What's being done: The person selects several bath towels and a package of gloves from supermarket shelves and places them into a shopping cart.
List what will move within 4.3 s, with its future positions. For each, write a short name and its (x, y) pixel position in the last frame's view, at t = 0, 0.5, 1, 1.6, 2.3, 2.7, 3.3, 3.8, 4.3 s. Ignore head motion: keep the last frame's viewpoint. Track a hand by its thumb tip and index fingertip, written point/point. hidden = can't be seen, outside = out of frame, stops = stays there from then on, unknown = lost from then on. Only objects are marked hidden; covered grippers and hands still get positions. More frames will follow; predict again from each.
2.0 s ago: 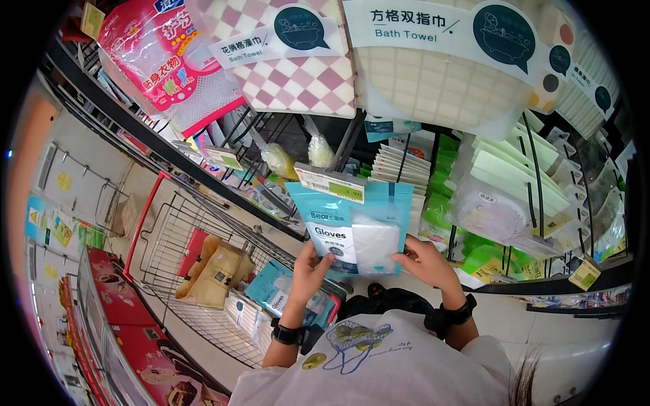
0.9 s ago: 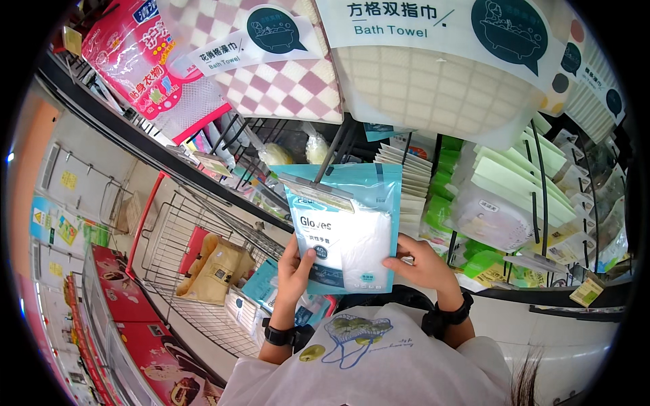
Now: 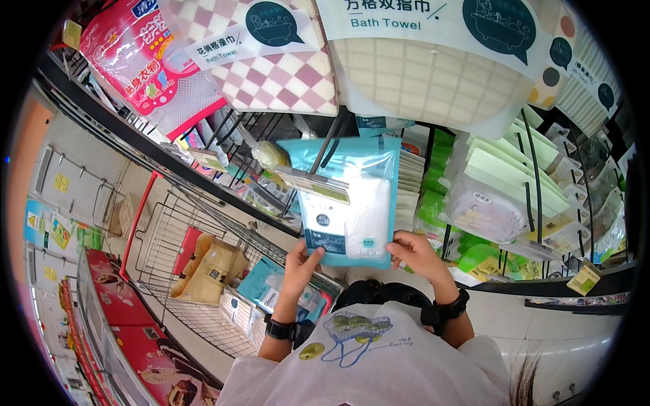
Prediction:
teal pack of gloves: (345, 203) (367, 154) (367, 121) stops
teal pack of gloves: (274, 285) (274, 285) (274, 285) (281, 296) (280, 298) (274, 301) (317, 266) (338, 245) (342, 227)
left hand: (322, 250)/(320, 241) (339, 196)/(322, 171) (322, 222)/(315, 204) (279, 321)/(275, 317) (289, 307)/(293, 311) (273, 321)/(276, 323) (304, 291)/(305, 287) (311, 268)/(313, 260) (309, 250)/(310, 239)
right hand: (389, 248)/(385, 244) (404, 190)/(407, 167) (369, 222)/(363, 208) (316, 295)/(311, 293) (330, 289)/(326, 287) (325, 285)/(320, 278) (365, 269)/(370, 269) (385, 257)/(386, 254) (388, 248)/(390, 244)

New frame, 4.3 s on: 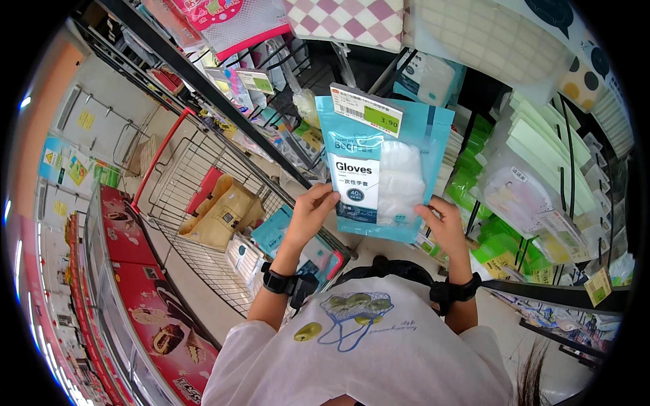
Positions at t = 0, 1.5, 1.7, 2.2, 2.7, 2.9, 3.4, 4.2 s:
teal pack of gloves: (381, 170) (395, 134) (400, 129) (415, 105) (422, 84) stops
teal pack of gloves: (289, 244) (289, 244) (289, 244) (289, 244) (289, 244) (289, 244) (289, 244) (273, 243)
left hand: (337, 196)/(340, 186) (343, 151)/(343, 142) (348, 139)/(349, 134) (372, 120)/(368, 105) (305, 196)/(306, 190) (280, 232)/(280, 226) (296, 274)/(287, 268) (283, 250)/(282, 243)
right hand: (418, 209)/(419, 207) (425, 176)/(423, 164) (430, 160)/(430, 149) (433, 136)/(447, 122) (406, 178)/(401, 169) (363, 207)/(357, 202) (336, 246)/(331, 243) (350, 229)/(346, 225)

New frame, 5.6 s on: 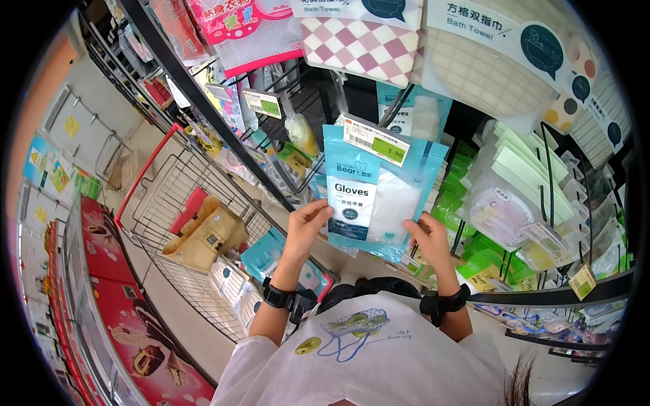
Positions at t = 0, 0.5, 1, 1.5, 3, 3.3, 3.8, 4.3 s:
teal pack of gloves: (379, 193) (379, 193) (380, 196) (384, 202) (379, 199) (379, 198) (382, 184) (391, 136)
left hand: (330, 210)/(332, 202) (331, 206)/(332, 197) (335, 205)/(336, 196) (340, 200)/(341, 193) (340, 157)/(338, 147) (340, 144)/(346, 138) (349, 159)/(350, 150) (372, 136)/(366, 137)
right hand: (406, 224)/(405, 222) (409, 224)/(409, 220) (411, 227)/(411, 222) (415, 229)/(415, 224) (413, 230)/(414, 227) (413, 229)/(414, 224) (416, 212)/(415, 203) (429, 146)/(431, 139)

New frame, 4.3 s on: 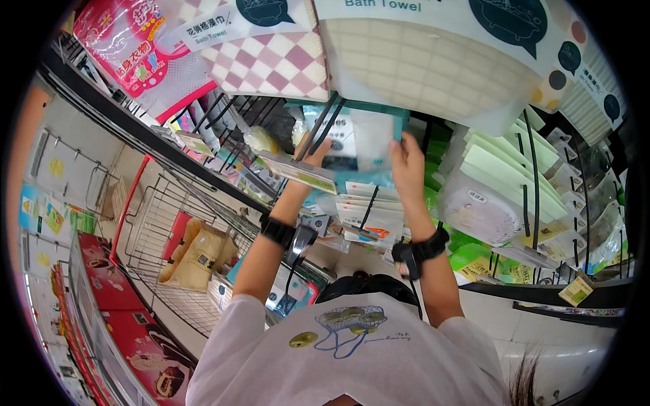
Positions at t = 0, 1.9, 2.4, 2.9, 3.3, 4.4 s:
teal pack of gloves: (284, 290) (284, 290) (284, 290) (284, 290) (272, 286) (282, 277)

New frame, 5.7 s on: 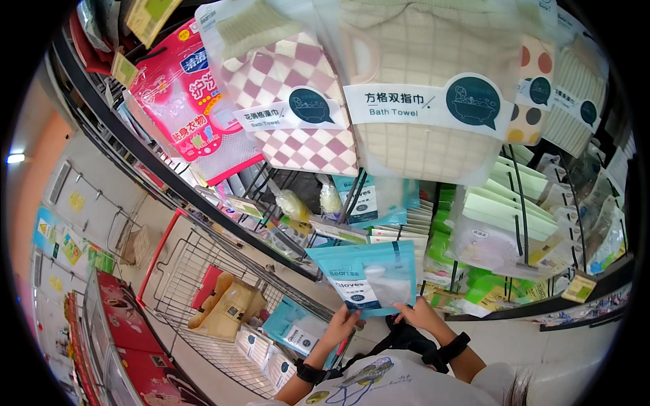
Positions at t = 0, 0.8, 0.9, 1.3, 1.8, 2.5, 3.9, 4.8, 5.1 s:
teal pack of gloves: (368, 277) (371, 266) (370, 267) (363, 264) (359, 261) (364, 249) (378, 203) stops
left hand: (359, 312)/(360, 305) (355, 297)/(356, 294) (353, 295)/(354, 292) (357, 297)/(356, 297) (353, 299)/(353, 296) (347, 291)/(339, 279) (324, 359)/(321, 351) (326, 344)/(321, 337) (320, 342)/(317, 336)
right hand: (396, 307)/(397, 306) (395, 291)/(395, 290) (393, 291)/(393, 289) (394, 294)/(393, 293) (392, 296)/(391, 293) (389, 292)/(386, 277) (340, 354)/(340, 347) (354, 351)/(354, 345) (355, 345)/(354, 339)

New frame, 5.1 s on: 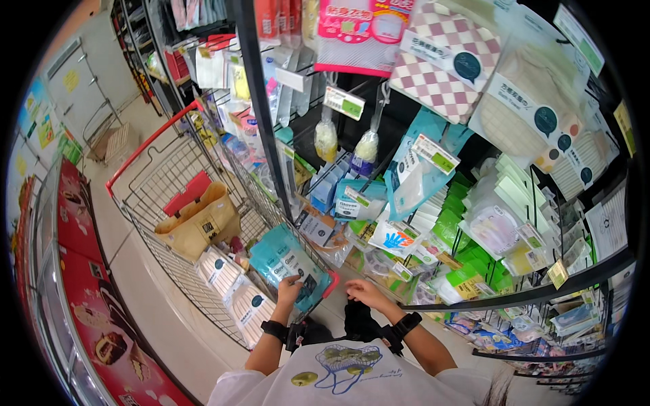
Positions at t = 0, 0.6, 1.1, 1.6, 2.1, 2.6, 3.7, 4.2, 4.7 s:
teal pack of gloves: (290, 266) (313, 251) (378, 222) (406, 217) (416, 200) (422, 195) (417, 171) stops
left hand: (301, 283)/(298, 276) (296, 280)/(299, 276) (330, 255)/(332, 240) (360, 249)/(361, 232) (362, 243)/(362, 222) (363, 238)/(365, 217) (326, 268)/(326, 252) (281, 299)/(279, 288) (295, 294)/(289, 286)
right hand: (348, 290)/(345, 285) (344, 270)/(344, 255) (385, 252)/(381, 247) (411, 249)/(408, 244) (421, 235)/(419, 231) (426, 231)/(423, 225) (402, 232)/(401, 218) (362, 247)/(360, 236) (320, 297)/(316, 288)

